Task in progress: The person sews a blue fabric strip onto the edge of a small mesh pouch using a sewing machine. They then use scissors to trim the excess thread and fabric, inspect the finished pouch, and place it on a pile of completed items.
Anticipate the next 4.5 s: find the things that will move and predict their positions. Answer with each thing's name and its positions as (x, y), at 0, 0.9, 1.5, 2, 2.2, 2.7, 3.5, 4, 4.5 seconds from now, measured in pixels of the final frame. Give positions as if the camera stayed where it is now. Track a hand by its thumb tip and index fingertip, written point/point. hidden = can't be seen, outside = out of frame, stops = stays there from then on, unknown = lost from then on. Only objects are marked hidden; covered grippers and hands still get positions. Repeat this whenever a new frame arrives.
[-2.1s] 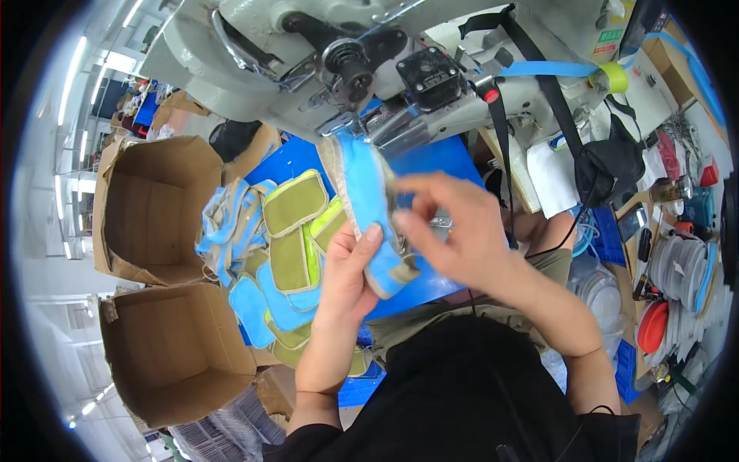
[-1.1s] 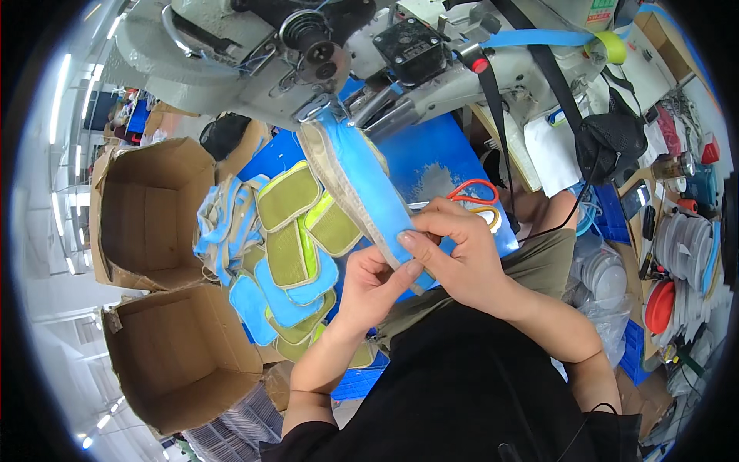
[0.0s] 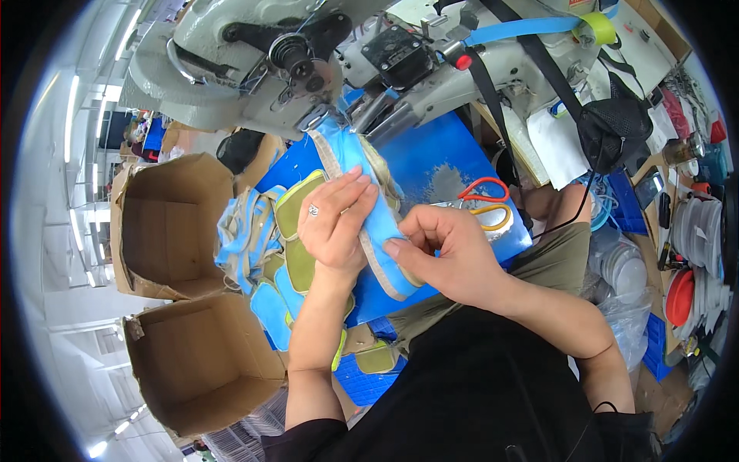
blue and beige fabric pouch: (372, 210) (363, 209) (359, 186) (367, 176) (367, 180) (348, 174) (365, 174) (345, 179) (373, 181)
left hand: (374, 202)/(372, 190) (356, 190)/(353, 172) (368, 189)/(356, 178) (379, 193)/(381, 176) (370, 181)/(373, 161) (351, 161)/(343, 144) (360, 172)/(364, 146) (344, 159)/(331, 146) (371, 172)/(373, 151)
right hand: (392, 251)/(403, 254) (371, 254)/(395, 266) (377, 184)/(383, 160) (388, 190)/(389, 176) (382, 177)/(383, 162) (366, 164)/(374, 149) (379, 173)/(377, 154) (367, 168)/(372, 152) (380, 171)/(376, 158)

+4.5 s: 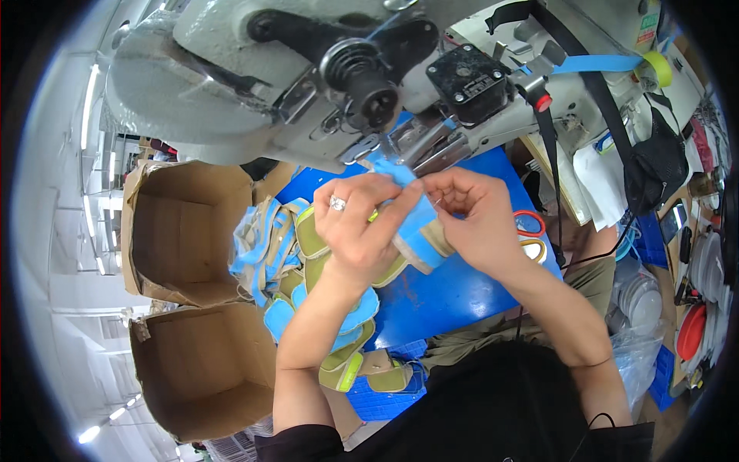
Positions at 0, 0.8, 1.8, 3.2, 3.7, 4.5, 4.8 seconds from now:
blue and beige fabric pouch: (413, 217) (391, 228) (406, 222) (404, 219) (393, 203) (395, 204) (398, 208)
left hand: (411, 207)/(417, 185) (405, 225)/(398, 192) (403, 217)/(408, 185) (400, 214)/(403, 198) (357, 215)/(363, 192) (399, 193)/(384, 178) (408, 191)/(389, 175)
right hand: (421, 205)/(417, 190) (420, 226)/(410, 199) (427, 220)/(414, 199) (414, 196)/(407, 191) (408, 197)/(412, 182) (411, 204)/(420, 193) (417, 207)/(424, 194)

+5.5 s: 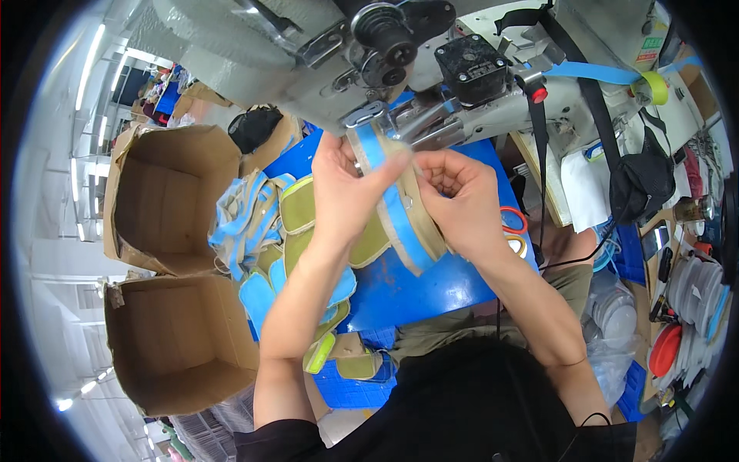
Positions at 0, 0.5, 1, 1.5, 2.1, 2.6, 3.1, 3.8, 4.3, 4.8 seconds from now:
blue and beige fabric pouch: (398, 196) (394, 197) (397, 211) (396, 204) (398, 192) (391, 185) (387, 177) (372, 167) (378, 164) (382, 170)
left hand: (405, 156)/(375, 123) (410, 211)/(401, 187) (394, 222)/(407, 211) (415, 208)/(417, 202) (416, 185)/(418, 185) (402, 157)/(402, 157) (411, 167)/(402, 156) (375, 161)/(381, 151) (400, 167)/(387, 141) (393, 161)/(383, 140)
right hand: (410, 182)/(408, 165) (421, 212)/(416, 191) (431, 237)/(425, 221) (438, 235)/(432, 225) (436, 225)/(428, 211) (420, 201)/(415, 187) (417, 185)/(410, 174) (403, 185)/(410, 168) (410, 178)/(413, 166) (407, 176)/(406, 158)

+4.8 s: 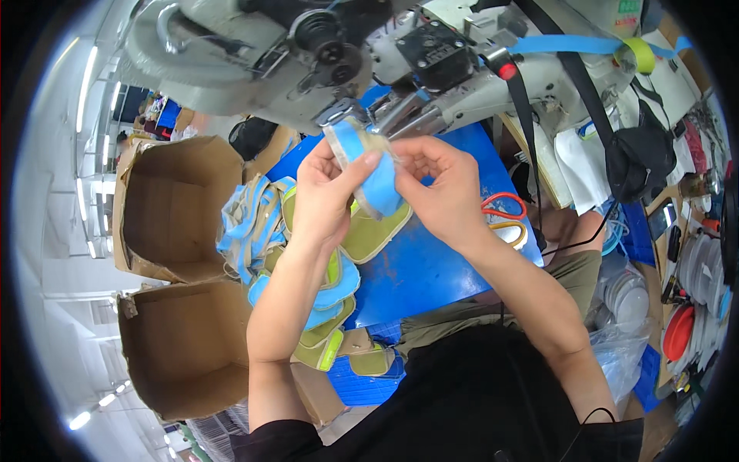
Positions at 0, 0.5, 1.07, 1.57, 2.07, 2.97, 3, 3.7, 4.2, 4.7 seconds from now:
left hand: (376, 155)/(367, 136) (383, 160)/(367, 134) (363, 155)/(363, 144) (382, 155)/(378, 148) (364, 149)/(372, 144) (356, 175)/(377, 161) (356, 175)/(377, 161) (362, 188)/(368, 163) (339, 180)/(355, 162) (358, 176)/(370, 167)
right hand: (393, 169)/(390, 151) (395, 172)/(391, 154) (393, 173)/(388, 158) (404, 186)/(397, 172) (398, 177)/(392, 160) (409, 185)/(401, 168) (408, 185)/(400, 167) (388, 155)/(386, 171) (397, 175)/(387, 156) (405, 180)/(400, 166)

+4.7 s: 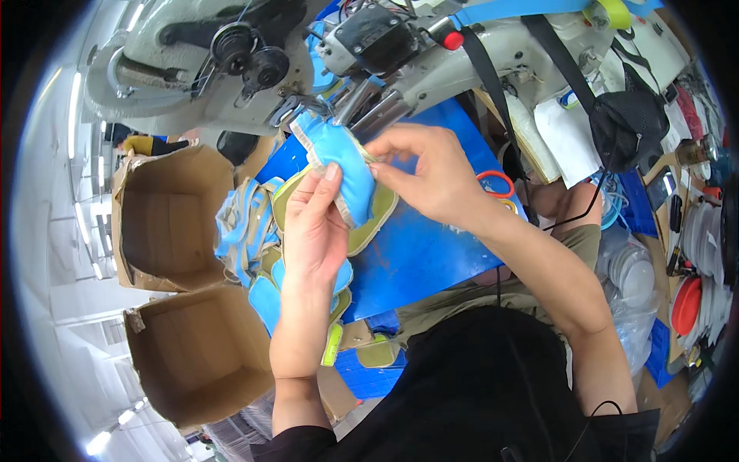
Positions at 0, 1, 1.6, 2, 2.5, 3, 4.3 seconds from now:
left hand: (328, 170)/(341, 159) (317, 153)/(321, 137) (346, 161)/(336, 148) (357, 157)/(349, 145) (341, 146)/(335, 134) (327, 148)/(327, 129) (344, 157)/(333, 140)
right hand: (374, 168)/(369, 155) (363, 156)/(360, 142) (367, 157)/(359, 146) (372, 157)/(366, 146) (359, 177)/(361, 155) (363, 175)/(362, 158) (364, 165)/(357, 153)

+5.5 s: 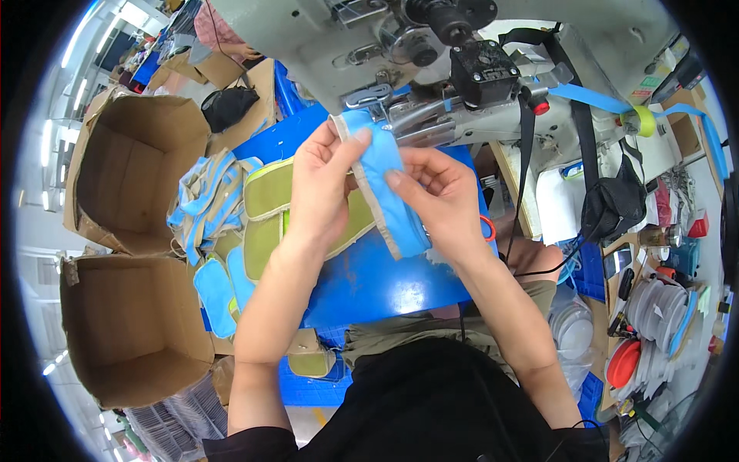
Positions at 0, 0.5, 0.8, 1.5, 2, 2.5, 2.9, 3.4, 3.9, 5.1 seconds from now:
blue and beige fabric pouch: (381, 185) (383, 205) (388, 191) (384, 187) (381, 192) (375, 170) (373, 135) (359, 116) (360, 189) (370, 279)
scissors with red and yellow handles: (485, 233) (485, 233) (485, 233) (485, 233) (485, 233) (485, 233) (485, 233) (485, 233) (485, 233) (443, 295)
left hand: (367, 135)/(366, 124) (349, 120)/(353, 114) (377, 148)/(359, 121) (369, 137)/(354, 111) (358, 121)/(352, 98) (368, 140)/(351, 108) (374, 136)/(358, 111) (406, 152)/(401, 139) (385, 230)/(382, 220) (321, 251)/(340, 237)
right hand: (389, 178)/(387, 159) (398, 179)/(386, 164) (418, 181)/(410, 165) (388, 166)/(382, 153) (395, 157)/(382, 153) (396, 158)/(386, 154) (605, 118)/(607, 101) unknown

